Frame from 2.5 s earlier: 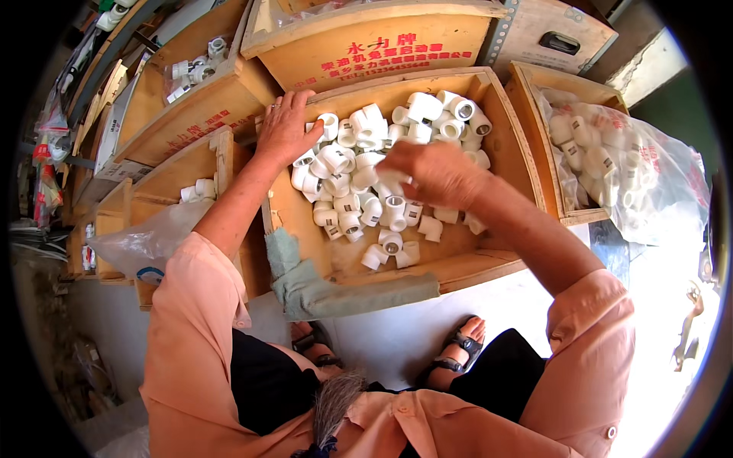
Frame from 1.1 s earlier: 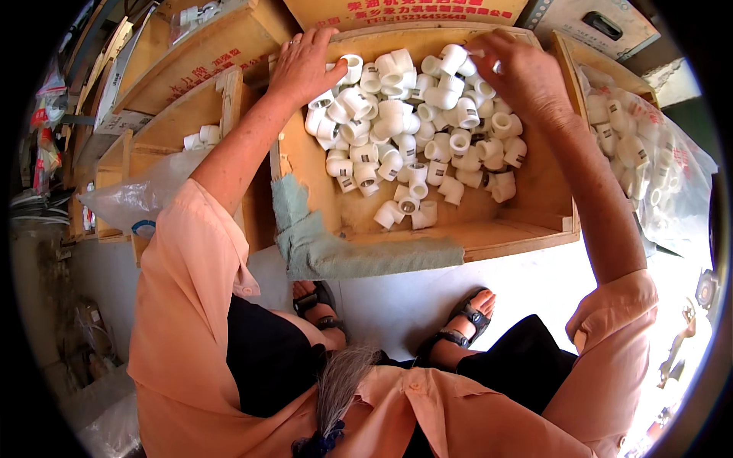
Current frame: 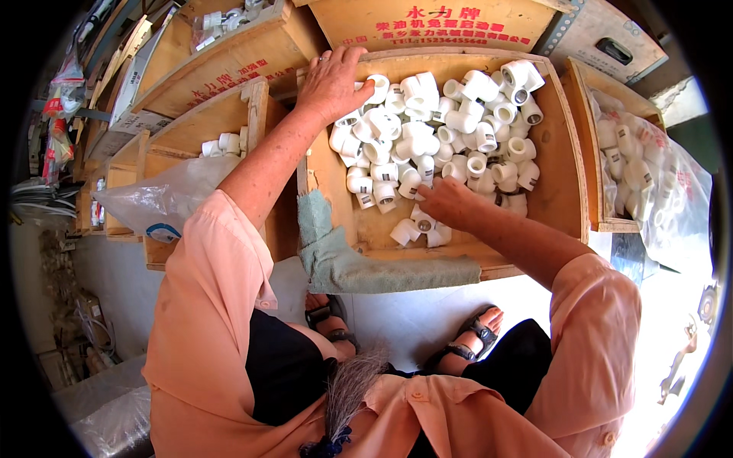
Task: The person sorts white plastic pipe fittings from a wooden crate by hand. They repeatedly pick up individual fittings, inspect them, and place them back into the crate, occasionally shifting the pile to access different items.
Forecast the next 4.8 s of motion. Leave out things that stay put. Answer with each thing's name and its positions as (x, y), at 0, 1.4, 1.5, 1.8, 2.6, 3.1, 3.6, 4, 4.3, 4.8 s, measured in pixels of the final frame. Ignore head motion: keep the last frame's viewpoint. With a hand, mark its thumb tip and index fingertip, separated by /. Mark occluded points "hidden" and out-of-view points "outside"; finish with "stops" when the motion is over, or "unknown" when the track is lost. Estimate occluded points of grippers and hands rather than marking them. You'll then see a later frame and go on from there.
white plastic pipe elbow: hidden (394, 100) (393, 100) (399, 109) (383, 125) hidden hidden hidden hidden hidden
white plastic pipe elbow: (404, 232) (404, 232) (404, 232) (404, 232) (404, 232) (403, 238) (405, 219) (415, 140) (399, 221) (399, 221)
right hand: (437, 208)/(438, 208) (420, 111)/(403, 90) (422, 110)/(405, 90) (427, 113)/(411, 93) (407, 178)/(399, 172) (408, 235)/(407, 234) (416, 223)/(403, 201) (429, 136)/(417, 124) (428, 139)/(418, 129) (450, 225)/(451, 216)

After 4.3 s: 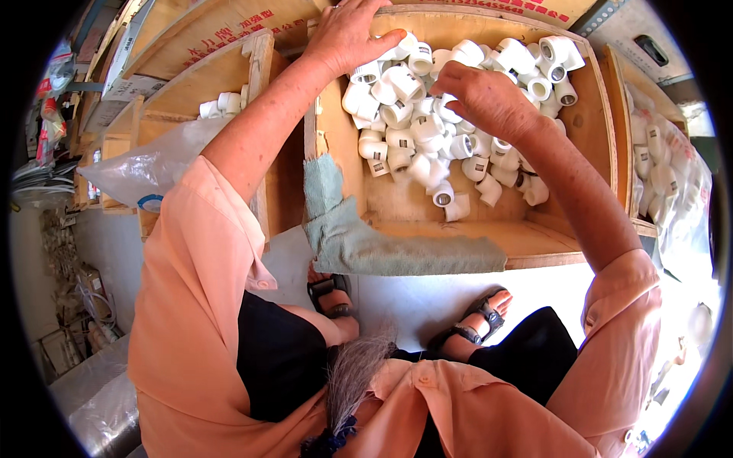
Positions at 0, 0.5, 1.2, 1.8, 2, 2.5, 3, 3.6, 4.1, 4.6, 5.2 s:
white plastic pipe elbow: (427, 171) (427, 171) (427, 171) (427, 171) (427, 171) (427, 171) (427, 171) (427, 171) (427, 171) (412, 199) (436, 59)
white plastic pipe elbow: (457, 207) (457, 207) (457, 207) (457, 207) (457, 207) (459, 205) (469, 201) (445, 98) stops
right hand: (452, 105)/(442, 93) (467, 200)/(468, 190) (469, 207)/(471, 197) (465, 108)/(460, 94) (466, 133)/(464, 129) (464, 215)/(451, 197) (474, 207)/(464, 191) (471, 102)/(454, 90) (428, 197)/(420, 186) (427, 204)/(425, 199) (464, 74)/(438, 44)

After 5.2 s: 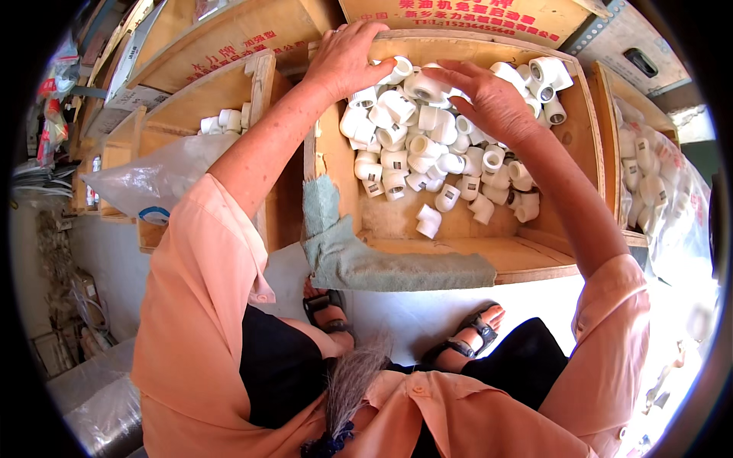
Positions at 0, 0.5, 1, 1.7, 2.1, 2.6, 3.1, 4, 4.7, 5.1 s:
white elbow with metal thread: (428, 221) (428, 221) (426, 225) (436, 233) (442, 145) (455, 71) stops
white plastic pipe elbow: (447, 198) (447, 198) (447, 198) (447, 198) (447, 198) (447, 198) (449, 202) (408, 85) (414, 91) (414, 91)
right hand: (452, 97)/(427, 68) (454, 103)/(436, 76) (435, 221)/(430, 219) (443, 225)/(440, 222) (454, 158)/(441, 131) (470, 90)/(462, 74) (460, 196)/(457, 195) (442, 107)/(434, 82) (452, 138)/(444, 127) (481, 206)/(474, 201)

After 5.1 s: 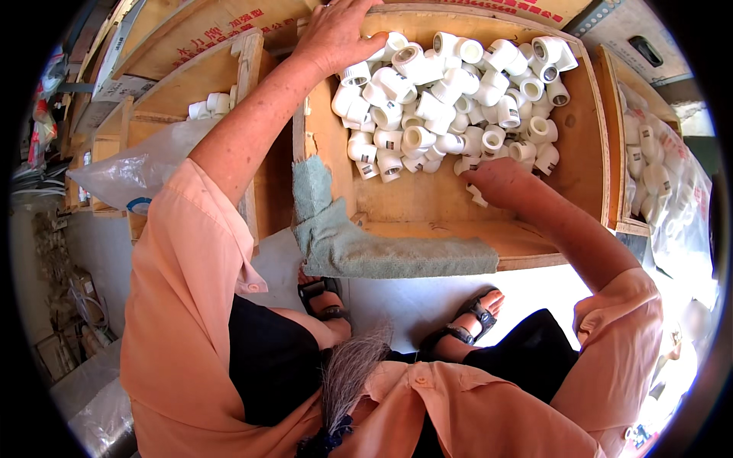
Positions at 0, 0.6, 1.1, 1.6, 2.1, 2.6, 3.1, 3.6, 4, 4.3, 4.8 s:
white elbow with metal thread: (478, 194) (475, 209) (488, 213) (435, 36) (426, 41) stops
white plastic pipe elbow: (466, 166) (466, 166) (466, 166) (466, 166) (466, 166) (464, 178) (406, 118) (417, 70) stops
left hand: (383, 37)/(376, 6) (382, 36)/(377, 2) (382, 37)/(378, 4) (381, 37)/(379, 4) (380, 38)/(375, 4) (380, 37)/(377, 3) (375, 15)/(374, 5) (382, 18)/(377, 1) (380, 20)/(377, 5) stops
right hand: (483, 189)/(476, 184) (480, 211)/(476, 205) (488, 211)/(487, 204) (450, 55)/(446, 24) (468, 150)/(460, 141) (474, 183)/(467, 178) (422, 130)/(401, 112) (434, 106)/(416, 89) (493, 189)/(491, 187) (521, 199)/(515, 194) (520, 200)/(517, 196)

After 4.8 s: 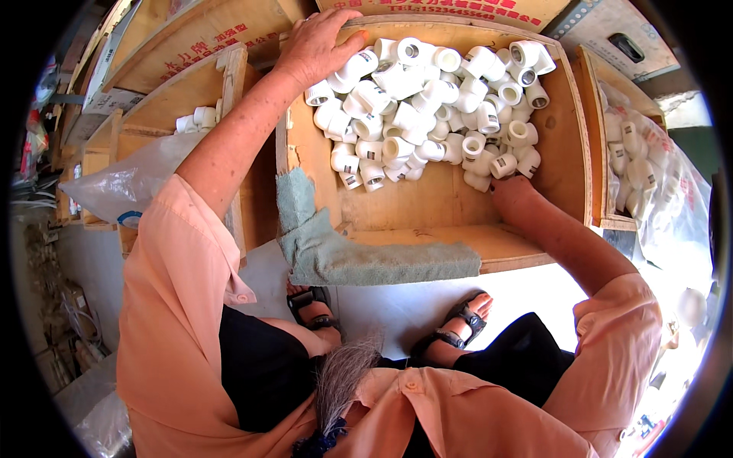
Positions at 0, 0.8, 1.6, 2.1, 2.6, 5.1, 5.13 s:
white plastic pipe elbow: (499, 190) (497, 179) (448, 135) (443, 135) (449, 135) hidden hidden
right hand: (504, 204)/(501, 200) (501, 187)/(498, 183) (470, 147)/(460, 135) (474, 150)/(461, 145) (478, 214)/(470, 211) (497, 202)/(486, 191) (498, 202)/(485, 190)

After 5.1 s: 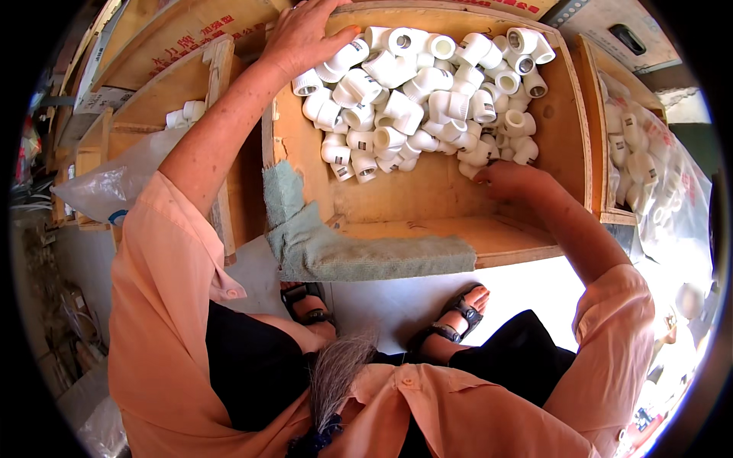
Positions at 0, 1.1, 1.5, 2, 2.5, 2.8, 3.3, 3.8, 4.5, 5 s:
white elbow with metal thread: (529, 44) (529, 44) (529, 44) (529, 44) (529, 44) (529, 44) (529, 44) (510, 50) (489, 78) hidden
right hand: (494, 193)/(481, 181) (473, 189)/(467, 184) (476, 205)/(465, 197) (499, 154)/(487, 139) (492, 160)/(491, 160) (477, 176)/(476, 175) (468, 176)/(466, 175) (510, 52)/(505, 34) (491, 86)/(482, 67) (486, 132)/(477, 118)

